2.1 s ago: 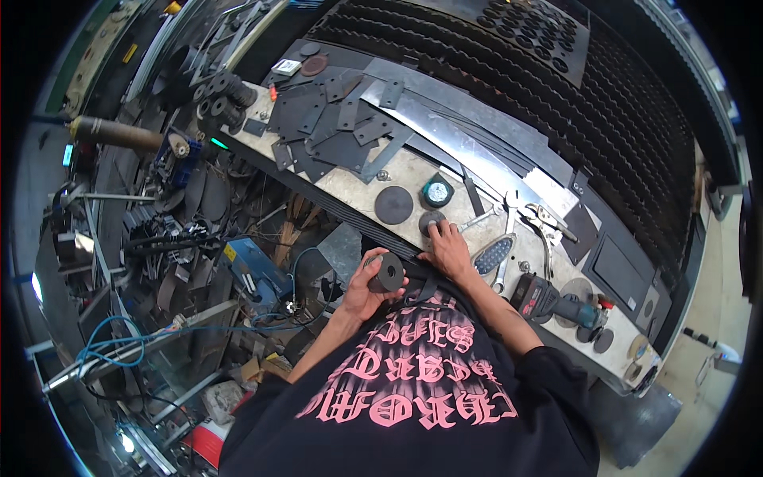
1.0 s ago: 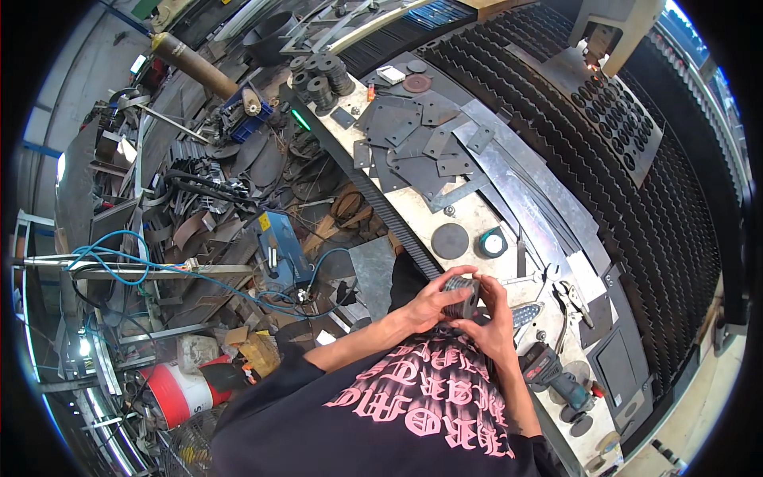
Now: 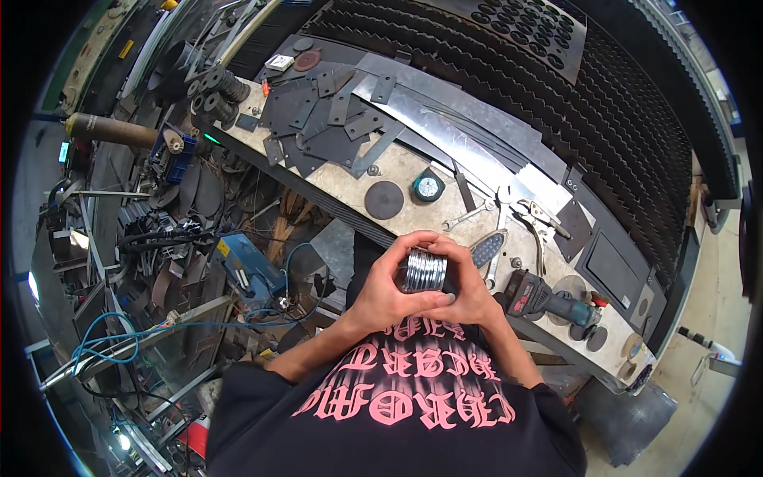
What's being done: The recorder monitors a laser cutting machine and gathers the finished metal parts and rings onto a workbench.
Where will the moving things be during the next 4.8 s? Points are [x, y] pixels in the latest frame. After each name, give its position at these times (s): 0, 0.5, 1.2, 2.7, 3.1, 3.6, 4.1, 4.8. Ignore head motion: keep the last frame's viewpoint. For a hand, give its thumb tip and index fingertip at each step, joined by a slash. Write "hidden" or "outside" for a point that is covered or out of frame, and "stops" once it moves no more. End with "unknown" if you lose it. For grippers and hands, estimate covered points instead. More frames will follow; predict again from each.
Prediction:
stack of metal rings: [424, 271] [428, 273] [443, 278] [433, 277] [432, 271] [433, 276] [422, 276] [426, 257]
left hand: [444, 298]/[434, 236] [449, 302]/[426, 229] [446, 294]/[440, 241] [426, 262]/[440, 244] [424, 266]/[434, 244] [410, 244]/[443, 247] [409, 245]/[442, 247] [415, 236]/[433, 232]
right hand: [416, 312]/[431, 243] [413, 307]/[428, 248] [423, 313]/[440, 251] [424, 302]/[447, 250] [434, 296]/[464, 250] [418, 297]/[444, 247] [415, 307]/[431, 245] [412, 282]/[429, 231]

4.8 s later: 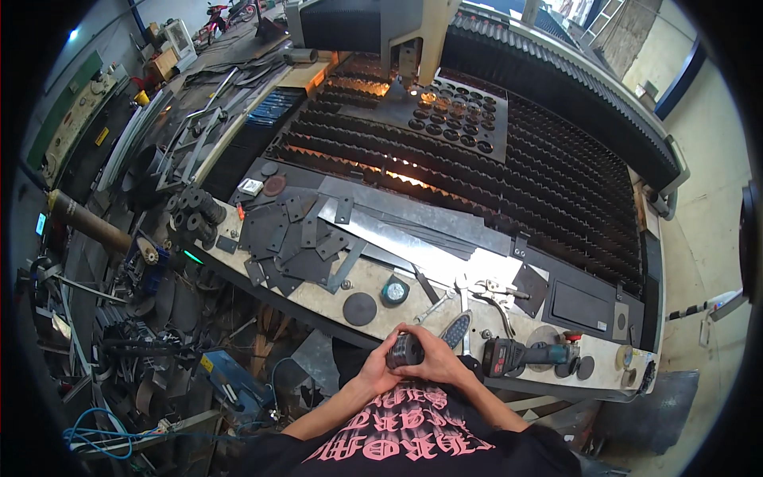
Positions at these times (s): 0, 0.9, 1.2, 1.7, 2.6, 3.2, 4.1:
stack of metal rings: [405, 349] [380, 348] [391, 340] [406, 338] [391, 367] [387, 367] [395, 346]
left hand: [392, 335]/[407, 329] [375, 331]/[377, 317] [386, 324]/[390, 314] [396, 316]/[404, 306] [350, 344]/[418, 306] [341, 343]/[408, 306] [388, 346]/[397, 309]
right hand: [398, 372]/[403, 328] [371, 369]/[372, 328] [379, 363]/[383, 326] [393, 358]/[402, 320] [419, 388]/[420, 342] [413, 387]/[418, 362] [431, 334]/[433, 317]

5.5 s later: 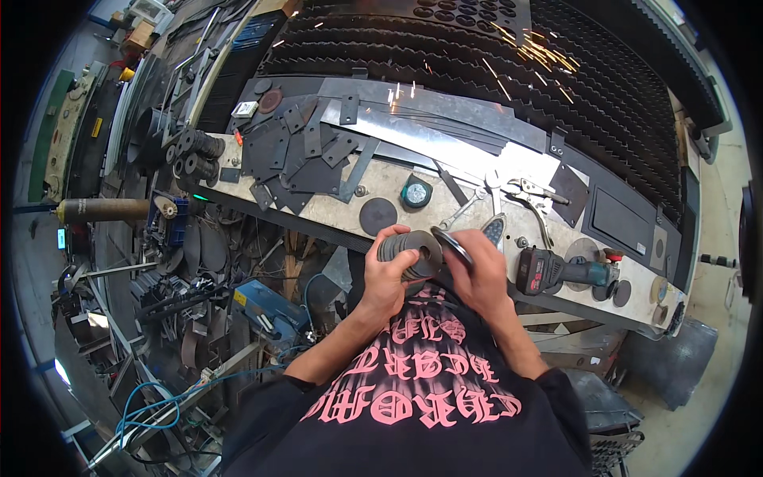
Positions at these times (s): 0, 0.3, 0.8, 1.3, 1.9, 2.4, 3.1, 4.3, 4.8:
stack of metal rings: [409, 253] [410, 255] [413, 259] [410, 260] [409, 255] [411, 260] [427, 269] [438, 256] [435, 257]
left hand: [412, 252]/[405, 229] [418, 254]/[408, 231] [422, 261]/[413, 239] [420, 262]/[411, 239] [418, 260]/[408, 238] [420, 259]/[410, 236] [395, 239]/[437, 236] [425, 240]/[441, 230] [440, 248]/[441, 228]
right hand: [452, 246]/[457, 232] [450, 246]/[453, 235] [465, 249]/[467, 239] [477, 247]/[479, 234] [455, 252]/[459, 242] [457, 247]/[459, 236] [433, 260]/[433, 235] [431, 281]/[442, 222] [422, 284]/[439, 227]

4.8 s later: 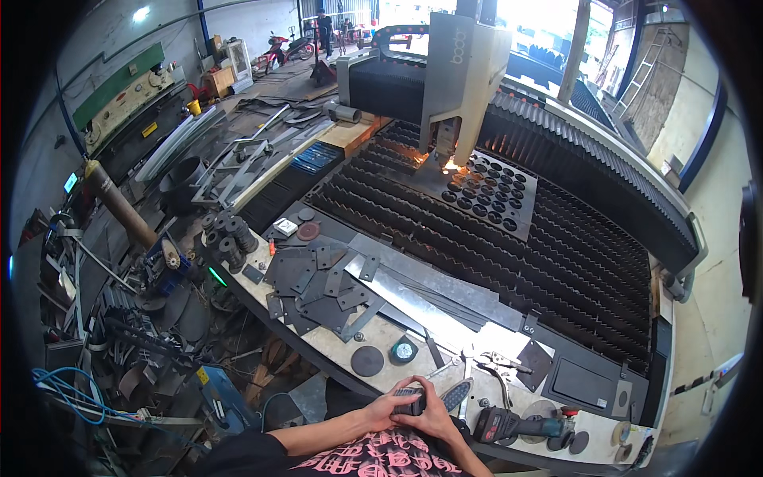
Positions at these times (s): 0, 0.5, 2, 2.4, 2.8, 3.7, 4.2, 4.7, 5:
stack of metal rings: [409, 401] [410, 407] [403, 412] [408, 409] [399, 412] stops
left hand: [414, 395]/[418, 381] [408, 390]/[418, 391] [400, 380]/[420, 386] [395, 376]/[426, 389] [397, 379]/[422, 385] [389, 373]/[422, 387] [398, 379]/[428, 391] [396, 377]/[427, 395] [397, 381]/[424, 396]
right hand: [394, 418]/[418, 379] [396, 420]/[410, 390] [392, 432]/[406, 388] [399, 424]/[415, 391] [390, 430]/[408, 385] [394, 427]/[397, 387] [398, 427]/[396, 384] [396, 428]/[400, 389] [393, 432]/[394, 388]

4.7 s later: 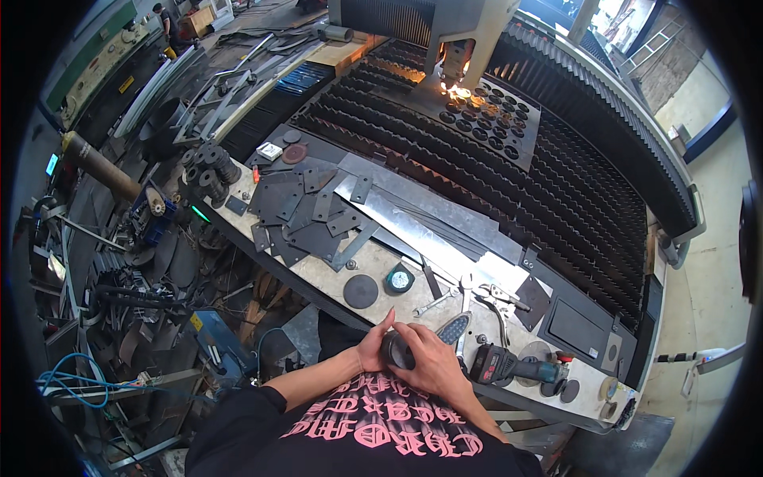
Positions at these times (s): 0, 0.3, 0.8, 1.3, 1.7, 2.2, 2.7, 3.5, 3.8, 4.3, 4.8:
left hand: [392, 310]/[425, 330] [393, 314]/[422, 331] [394, 309]/[430, 325] [395, 312]/[430, 328] [398, 318]/[425, 322] [395, 310]/[427, 322] [406, 324]/[429, 320] [401, 309]/[422, 322] [399, 311]/[419, 326] [405, 321]/[431, 322] [399, 312]/[429, 325]
right hand: [394, 369]/[398, 325] [391, 372]/[391, 324] [396, 368]/[395, 320] [394, 371]/[398, 324] [391, 371]/[392, 326] [393, 362]/[403, 317] [390, 368]/[401, 320] [397, 354]/[415, 312] [391, 352]/[413, 311] [397, 364]/[397, 316] [395, 361]/[405, 305]

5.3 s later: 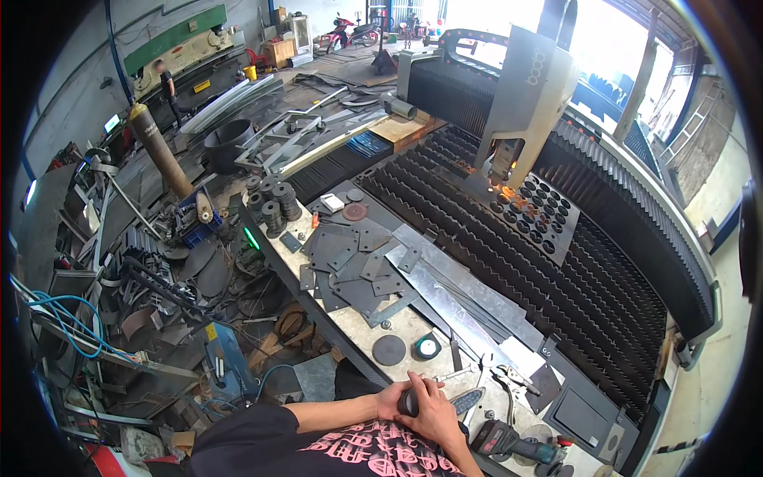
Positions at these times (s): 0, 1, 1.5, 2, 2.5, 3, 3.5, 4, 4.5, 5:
right hand: [398, 419]/[415, 372] [397, 415]/[419, 373] [407, 416]/[427, 374] [402, 415]/[421, 371] [402, 416]/[418, 373] [400, 413]/[423, 370] [406, 409]/[431, 367] [400, 415]/[421, 373] [406, 411]/[428, 371] [399, 416]/[415, 375]

